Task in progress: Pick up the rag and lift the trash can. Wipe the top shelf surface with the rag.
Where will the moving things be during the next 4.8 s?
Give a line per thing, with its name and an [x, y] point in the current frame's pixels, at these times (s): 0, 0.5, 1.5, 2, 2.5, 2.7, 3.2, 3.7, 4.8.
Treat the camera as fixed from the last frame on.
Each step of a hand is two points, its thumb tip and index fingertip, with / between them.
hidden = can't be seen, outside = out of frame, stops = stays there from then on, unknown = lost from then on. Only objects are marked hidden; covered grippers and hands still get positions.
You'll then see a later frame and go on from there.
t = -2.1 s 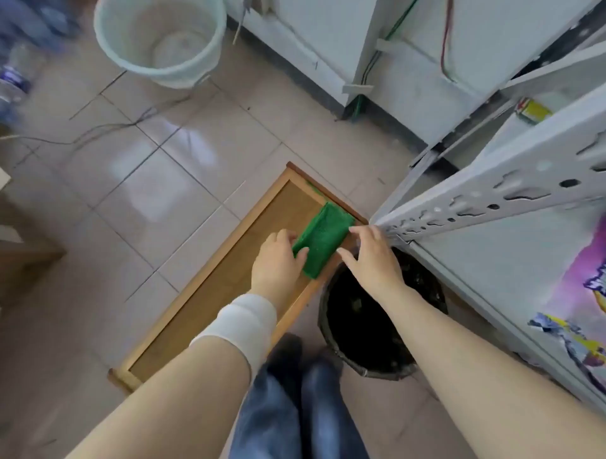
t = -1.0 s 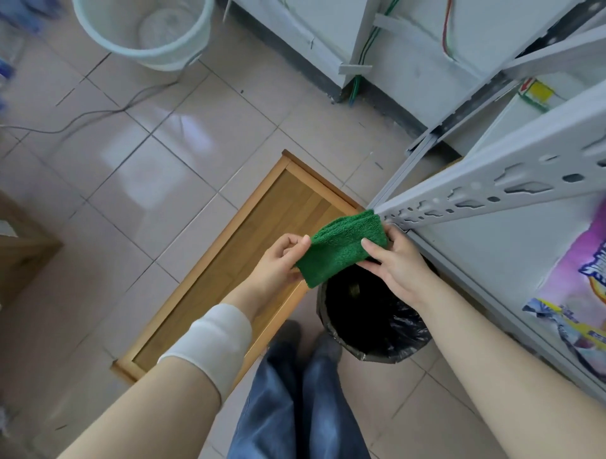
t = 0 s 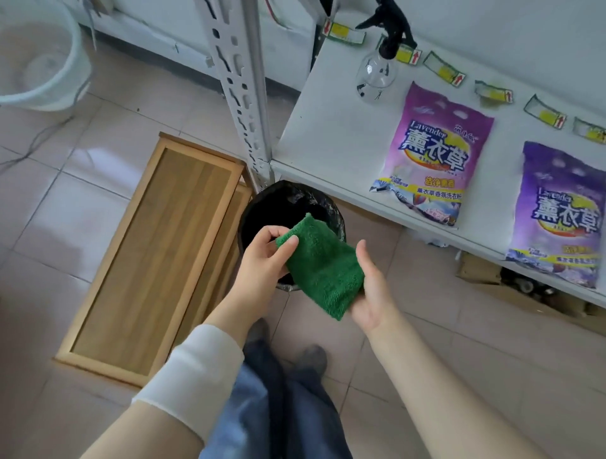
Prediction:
green rag: [322, 265] [343, 266] [439, 353] hidden hidden hidden hidden hidden hidden
trash can with black liner: [290, 232] [291, 237] [291, 288] hidden hidden hidden hidden hidden hidden
left hand: [294, 235]/[294, 240] [254, 253]/[236, 264] [195, 308]/[205, 307] unknown
right hand: [359, 241]/[326, 245] [358, 255]/[341, 249] [495, 321]/[424, 294] unknown

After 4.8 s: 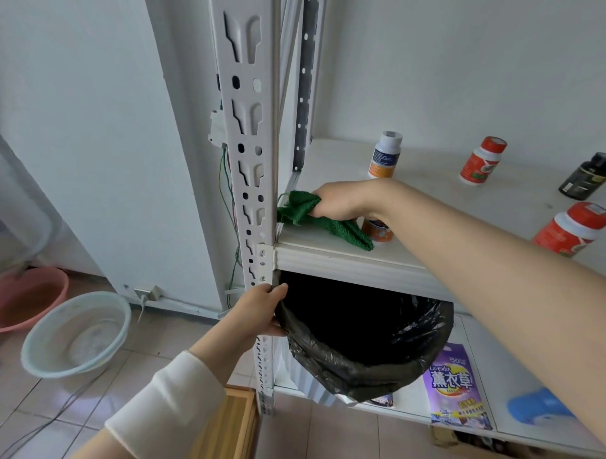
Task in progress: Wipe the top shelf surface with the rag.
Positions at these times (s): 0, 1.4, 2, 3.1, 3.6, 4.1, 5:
green rag: [324, 220] [476, 154] [437, 195] [532, 201] [434, 266] [470, 297] outside
trash can with black liner: [362, 334] [426, 352] [431, 352] [457, 372] [457, 368] [455, 369] [578, 394]
left hand: [288, 285]/[289, 299] [347, 298]/[349, 312] [350, 301]/[356, 313] [376, 311]/[378, 322] [375, 309]/[376, 321] [377, 311]/[376, 322] [489, 332]/[484, 343]
right hand: [310, 211]/[315, 219] [499, 110]/[481, 126] [432, 181]/[439, 184] [568, 152]/[515, 173] [429, 252]/[425, 220] [459, 309]/[431, 289] outside

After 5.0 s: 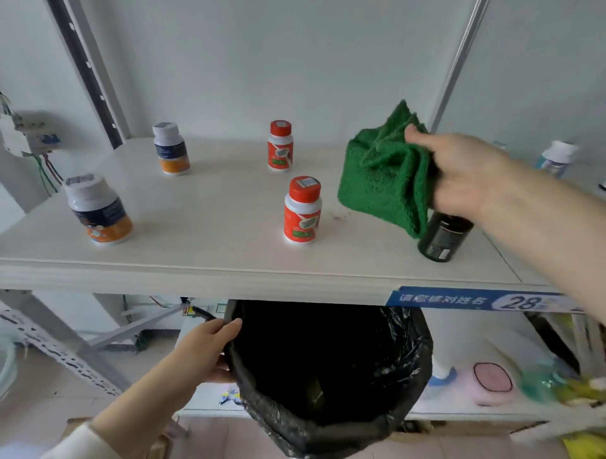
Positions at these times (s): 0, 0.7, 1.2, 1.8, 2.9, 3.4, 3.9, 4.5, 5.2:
green rag: [386, 173] [334, 162] [351, 189] [356, 221] [377, 315] [518, 320] [571, 276] [587, 178] [512, 216]
trash can with black liner: [329, 372] [337, 332] [346, 348] [343, 358] [370, 373] [467, 392] [522, 379] [526, 377] [522, 364]
left hand: [242, 323]/[248, 335] [249, 320]/[258, 330] [259, 312]/[266, 325] [263, 305]/[268, 319] [295, 319]/[300, 332] [380, 327]/[385, 341] [431, 321]/[433, 329] [435, 314]/[438, 324] [426, 312]/[434, 320]
right hand: [396, 133]/[373, 141] [324, 150]/[319, 130] [333, 183]/[324, 184] [335, 215]/[329, 205] [381, 291]/[368, 285] [521, 291]/[501, 295] [590, 239]/[587, 246] [596, 146]/[582, 154] [511, 200]/[507, 198]

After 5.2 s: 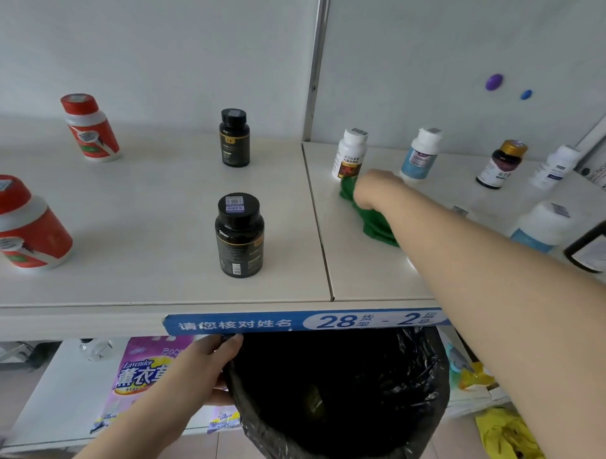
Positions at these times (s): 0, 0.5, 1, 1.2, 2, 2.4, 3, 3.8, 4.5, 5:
green rag: [369, 214] [325, 262] [346, 196] [307, 218] [337, 161] [295, 209] [430, 407] outside outside [589, 177]
trash can with black liner: [337, 395] [335, 404] [338, 408] [340, 409] [326, 401] [320, 403] [392, 433] outside outside outside
left hand: [241, 336]/[250, 345] [241, 338]/[249, 349] [243, 337]/[252, 350] [244, 339]/[253, 350] [228, 337]/[240, 346] [221, 336]/[232, 343] [299, 374]/[308, 387] [526, 357]/[524, 372] outside/[604, 349] [602, 325]/outside
right hand: [364, 196]/[367, 193] [319, 253]/[324, 243] [342, 167]/[351, 183] [306, 219]/[309, 213] [346, 122]/[342, 135] [290, 191]/[288, 194] [420, 347]/[401, 338] outside outside outside/[597, 169]

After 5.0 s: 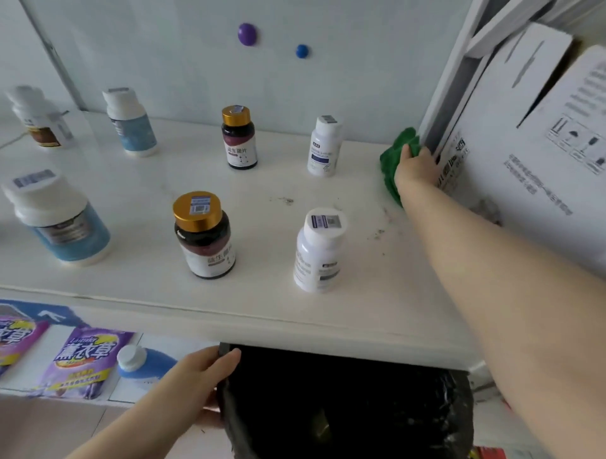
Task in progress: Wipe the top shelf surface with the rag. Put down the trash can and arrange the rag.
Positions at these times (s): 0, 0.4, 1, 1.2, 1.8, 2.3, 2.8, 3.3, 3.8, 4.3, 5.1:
green rag: [396, 163] [370, 173] [381, 190] [332, 156] [303, 194] [386, 247] [406, 209] [384, 315] outside outside outside
trash can with black liner: [345, 412] [348, 409] [350, 413] [356, 401] [358, 402] [341, 416] [336, 421] [337, 404] [332, 442] outside outside
left hand: [244, 352]/[254, 363] [248, 354]/[256, 361] [248, 348]/[259, 361] [250, 348]/[260, 361] [250, 346]/[261, 358] [246, 347]/[258, 358] [246, 350]/[259, 361] [248, 350]/[260, 366] [226, 430]/[234, 450] outside outside
right hand: [410, 143]/[414, 154] [375, 149]/[374, 156] [389, 152]/[378, 161] [337, 125]/[330, 126] [300, 175]/[295, 183] [381, 214]/[372, 232] [416, 181]/[410, 185] [390, 282]/[375, 282] [351, 434]/[350, 393] outside outside

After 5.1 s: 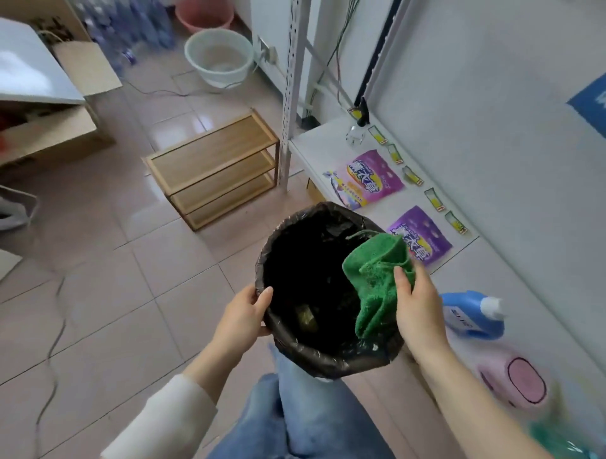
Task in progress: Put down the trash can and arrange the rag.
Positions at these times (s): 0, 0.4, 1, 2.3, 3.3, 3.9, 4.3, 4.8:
green rag: [377, 279] [318, 184] [285, 190] [278, 164] [276, 125] [267, 55] outside [246, 1]
trash can with black liner: [331, 290] [302, 224] [289, 224] [280, 213] stops
left hand: [270, 285]/[276, 296] [245, 187]/[249, 197] [249, 193]/[246, 197] [279, 157]/[277, 155] [237, 92]/[237, 92] outside/[220, 6] outside outside
right hand: [396, 264]/[397, 253] [332, 170]/[340, 174] [291, 181]/[297, 184] [285, 165]/[279, 161] [315, 125]/[318, 137] [336, 80]/[340, 90] outside outside/[325, 42]

